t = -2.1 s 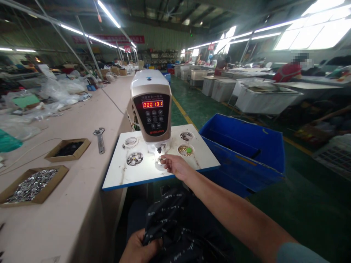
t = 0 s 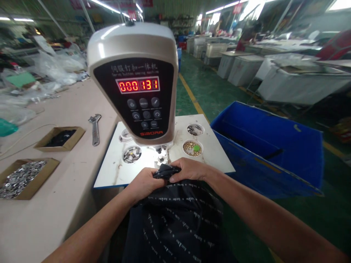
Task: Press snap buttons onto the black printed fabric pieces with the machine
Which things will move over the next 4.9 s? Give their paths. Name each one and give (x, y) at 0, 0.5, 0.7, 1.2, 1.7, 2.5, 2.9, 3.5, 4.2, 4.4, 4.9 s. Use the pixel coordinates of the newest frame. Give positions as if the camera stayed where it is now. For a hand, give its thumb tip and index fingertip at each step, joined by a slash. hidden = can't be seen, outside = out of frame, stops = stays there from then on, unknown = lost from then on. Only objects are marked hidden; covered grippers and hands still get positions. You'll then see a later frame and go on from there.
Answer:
black printed fabric piece: (175, 212) (173, 210) (171, 203) (167, 188) (165, 186) (166, 184) (165, 183) (165, 181) (166, 183) stops
left hand: (166, 184)/(163, 186) (165, 183)/(164, 185) (162, 176)/(160, 177) (160, 161)/(158, 162) (160, 158)/(160, 157) (162, 158)/(160, 158) (161, 159)/(161, 158) (161, 159)/(159, 159) (154, 157)/(152, 151) (152, 158)/(157, 157) (160, 160)/(156, 158)
right hand: (171, 182)/(165, 176) (169, 181)/(164, 176) (167, 174)/(166, 172) (163, 157)/(163, 158) (162, 155)/(163, 154) (167, 153)/(164, 153) (164, 161)/(160, 156) (164, 158)/(159, 156) (164, 159)/(159, 156) stops

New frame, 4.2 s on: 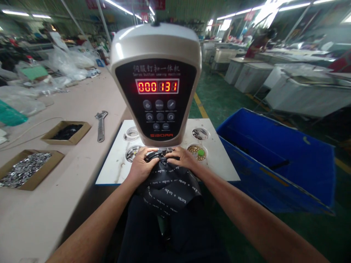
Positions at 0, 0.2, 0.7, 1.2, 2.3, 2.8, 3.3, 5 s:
left hand: (158, 158)/(156, 151) (157, 159)/(161, 159) (164, 161)/(160, 159) (164, 162)/(161, 160) (160, 159)/(160, 159) stops

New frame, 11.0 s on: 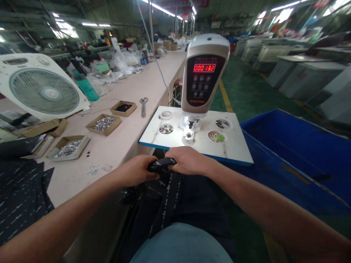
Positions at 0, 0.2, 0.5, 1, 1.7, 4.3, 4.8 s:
left hand: (156, 177)/(156, 173) (157, 178)/(158, 172) (159, 169)/(157, 169) (162, 170)/(161, 171) (159, 174)/(160, 176) unknown
right hand: (170, 167)/(168, 166) (170, 163)/(162, 162) (168, 167)/(164, 166) (169, 164)/(167, 163) (166, 173)/(165, 169) unknown

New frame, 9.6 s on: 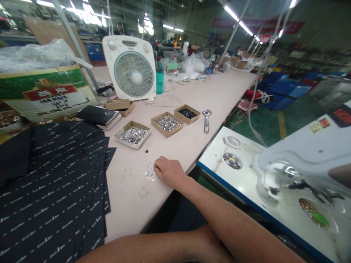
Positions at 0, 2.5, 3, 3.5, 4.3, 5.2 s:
black printed fabric piece: hidden hidden outside (289, 259) (284, 227) (280, 230)
right hand: (157, 167)/(157, 169) (303, 194)/(300, 192) outside/(299, 235) (303, 236)/(293, 228) (292, 195)/(285, 193) (287, 191)/(279, 188)

